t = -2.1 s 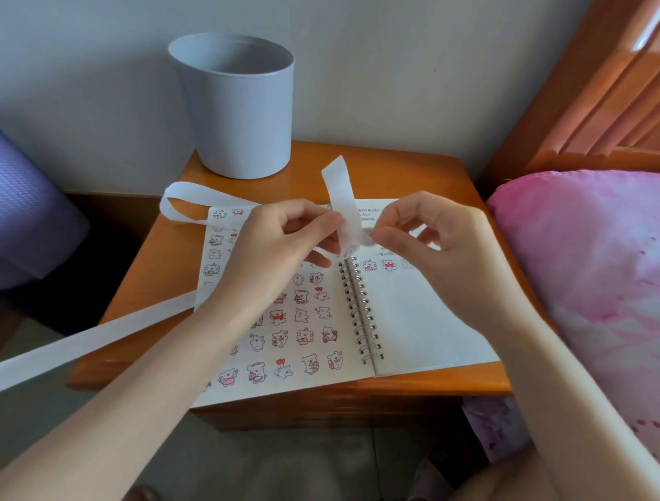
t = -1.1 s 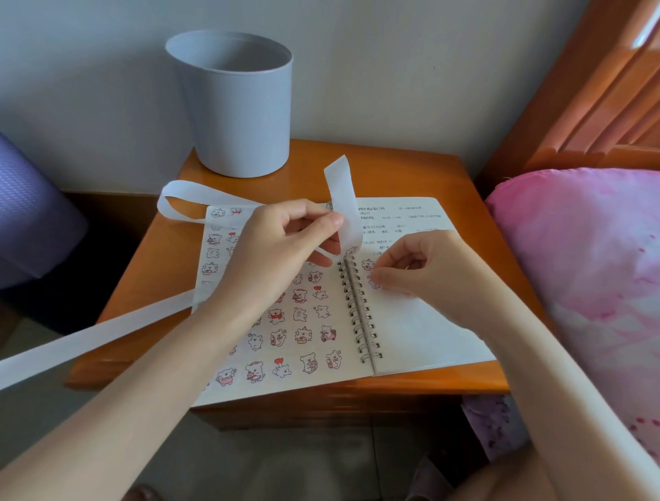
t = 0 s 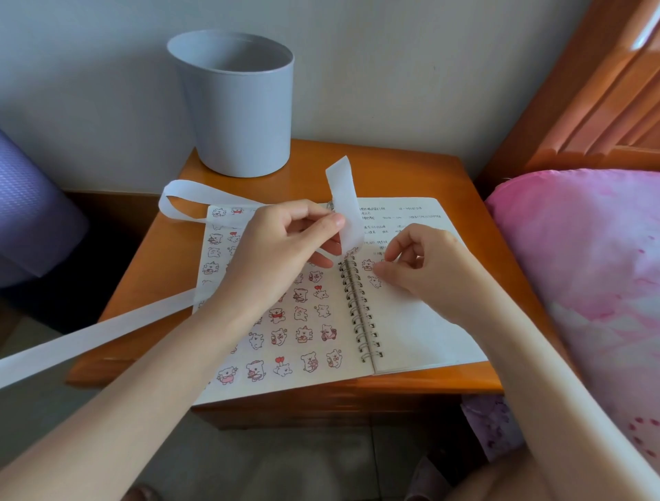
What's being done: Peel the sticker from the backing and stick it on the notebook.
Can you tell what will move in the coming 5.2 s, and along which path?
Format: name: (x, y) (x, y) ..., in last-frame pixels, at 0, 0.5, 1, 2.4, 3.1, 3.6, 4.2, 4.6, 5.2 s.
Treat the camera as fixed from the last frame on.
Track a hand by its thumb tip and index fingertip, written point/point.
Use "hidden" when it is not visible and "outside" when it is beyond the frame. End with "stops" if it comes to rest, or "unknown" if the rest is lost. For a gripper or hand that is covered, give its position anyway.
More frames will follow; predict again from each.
small cartoon cat sticker: (354, 251) (352, 249) (360, 239) (359, 240) (362, 240) (376, 232) (395, 277) stops
left hand: (339, 213)/(347, 221) (338, 213)/(347, 218) (343, 207)/(354, 225) (351, 221)/(360, 231) (355, 223)/(367, 231) (342, 217)/(354, 228) stops
right hand: (365, 262)/(382, 259) (373, 242)/(380, 244) (364, 235)/(363, 222) (363, 234)/(364, 226) (364, 230)/(364, 224) (378, 227)/(382, 226) (389, 269)/(392, 269) (387, 269)/(393, 271) (383, 274)/(391, 272)

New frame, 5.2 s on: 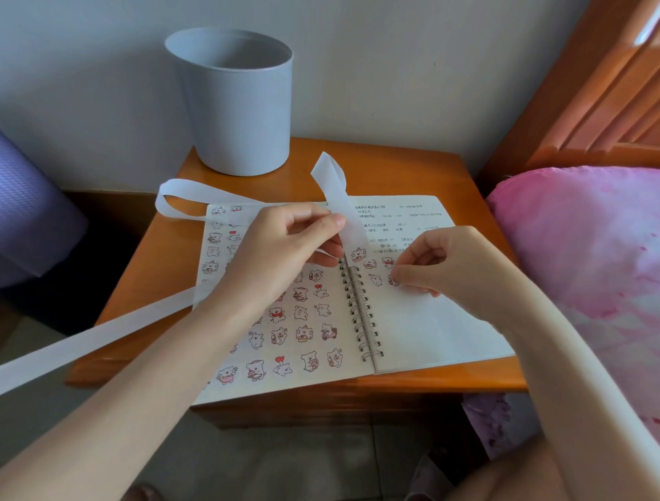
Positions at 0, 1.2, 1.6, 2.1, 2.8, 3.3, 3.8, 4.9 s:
small cartoon cat sticker: (359, 254) (359, 253) (362, 249) (361, 245) (362, 243) (363, 243) (363, 242) (402, 246)
left hand: (339, 217)/(350, 225) (339, 216)/(350, 224) (340, 213)/(353, 221) (343, 209)/(357, 229) (357, 227)/(367, 235) (358, 226)/(368, 233) (357, 225)/(366, 236) (349, 228)/(358, 239)
right hand: (384, 272)/(392, 270) (390, 252)/(396, 250) (361, 237)/(372, 219) (369, 238)/(370, 226) (367, 234)/(367, 224) (366, 232)/(366, 224) (367, 234)/(367, 229) (401, 242)/(402, 242)

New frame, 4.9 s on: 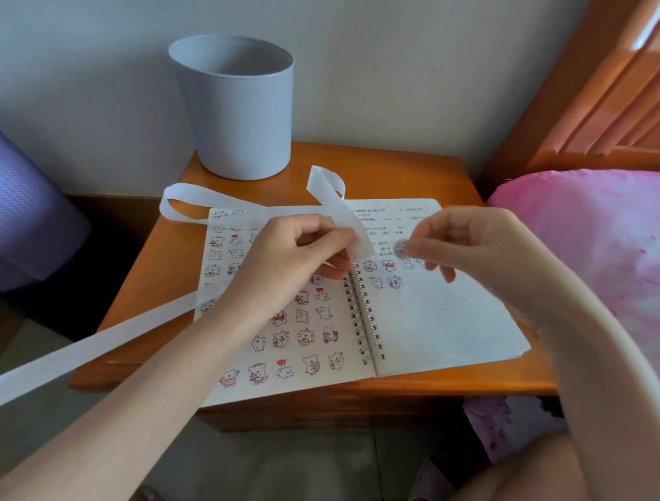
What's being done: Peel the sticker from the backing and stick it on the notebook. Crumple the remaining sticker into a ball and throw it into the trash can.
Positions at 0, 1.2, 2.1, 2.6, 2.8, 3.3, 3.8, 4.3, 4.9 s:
long white sticker backing strip: (352, 225) (349, 226) (350, 226) (348, 226) (342, 226) (309, 227) (287, 235) (291, 235) (276, 219)
small cartoon cat sticker: (402, 249) (414, 280) (412, 281) (414, 280) (414, 280) hidden hidden hidden hidden
left hand: (350, 231)/(358, 243) (347, 231)/(357, 243) (348, 232)/(358, 244) (346, 232)/(353, 245) (342, 231)/(347, 241) (313, 236)/(309, 235) (309, 254)/(295, 199) (302, 235)/(314, 222) (257, 205)/(302, 202)
right hand: (401, 246)/(403, 246) (405, 272)/(411, 274) (408, 281)/(423, 266) (406, 264)/(422, 260) (410, 255)/(419, 259) (325, 230)/(316, 172) (313, 241)/(304, 233) (299, 233)/(300, 230) (277, 313)/(298, 275)

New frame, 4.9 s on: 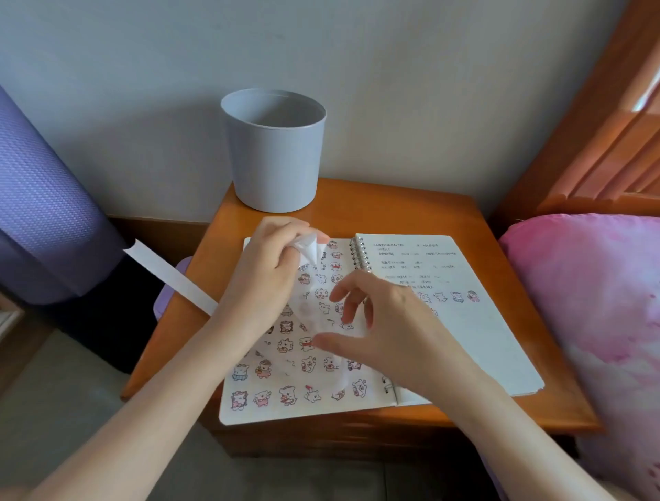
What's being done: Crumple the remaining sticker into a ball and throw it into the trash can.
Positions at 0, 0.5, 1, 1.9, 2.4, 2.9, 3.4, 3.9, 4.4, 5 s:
long white sticker backing strip: (307, 252) (330, 261) (313, 242) (331, 244) (322, 255) (292, 232) (298, 233) (308, 257) (310, 245) (324, 258)
left hand: (291, 239)/(331, 238) (327, 240)/(336, 263) (332, 233)/(337, 215) (338, 229)/(357, 229) (319, 246)/(353, 233) (316, 214)/(324, 208) (304, 221)/(325, 190) (330, 228)/(348, 221) (307, 237)/(337, 214) (340, 232)/(350, 232)
right hand: (308, 340)/(326, 305) (346, 255)/(358, 256) (353, 242)/(340, 227) (342, 248)/(348, 238) (337, 239)/(338, 220) (359, 235)/(348, 224) (321, 269)/(325, 258) (338, 252)/(332, 246) (328, 275)/(330, 264) (341, 249)/(331, 243)

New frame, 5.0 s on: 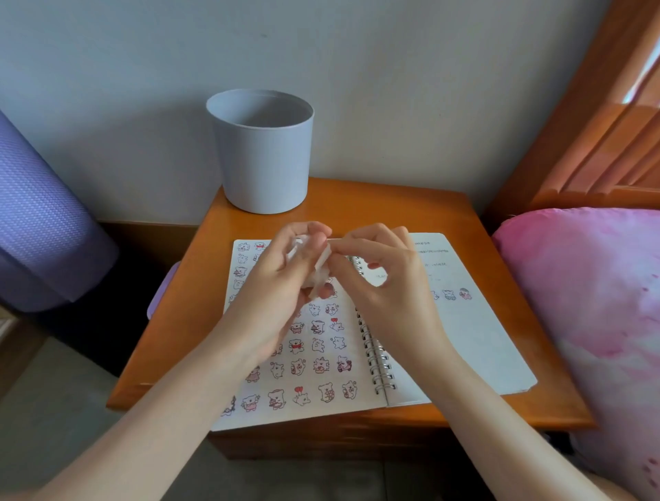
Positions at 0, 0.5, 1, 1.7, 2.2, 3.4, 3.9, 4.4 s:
long white sticker backing strip: (311, 259) (314, 252) (319, 260) (320, 256) (321, 258) (319, 253) (325, 267) (330, 241)
left hand: (326, 233)/(337, 232) (334, 238)/(338, 205) (336, 254)/(337, 227) (331, 249)/(334, 243) (322, 254)/(344, 234) (322, 238)/(327, 223) (337, 259)/(321, 249) (319, 248)/(330, 230)
right hand: (328, 250)/(318, 244) (309, 277)/(318, 231) (330, 270)/(317, 255) (322, 270)/(324, 250) (336, 256)/(328, 238) (319, 270)/(317, 233) (327, 277)/(330, 258) (335, 246)/(336, 238)

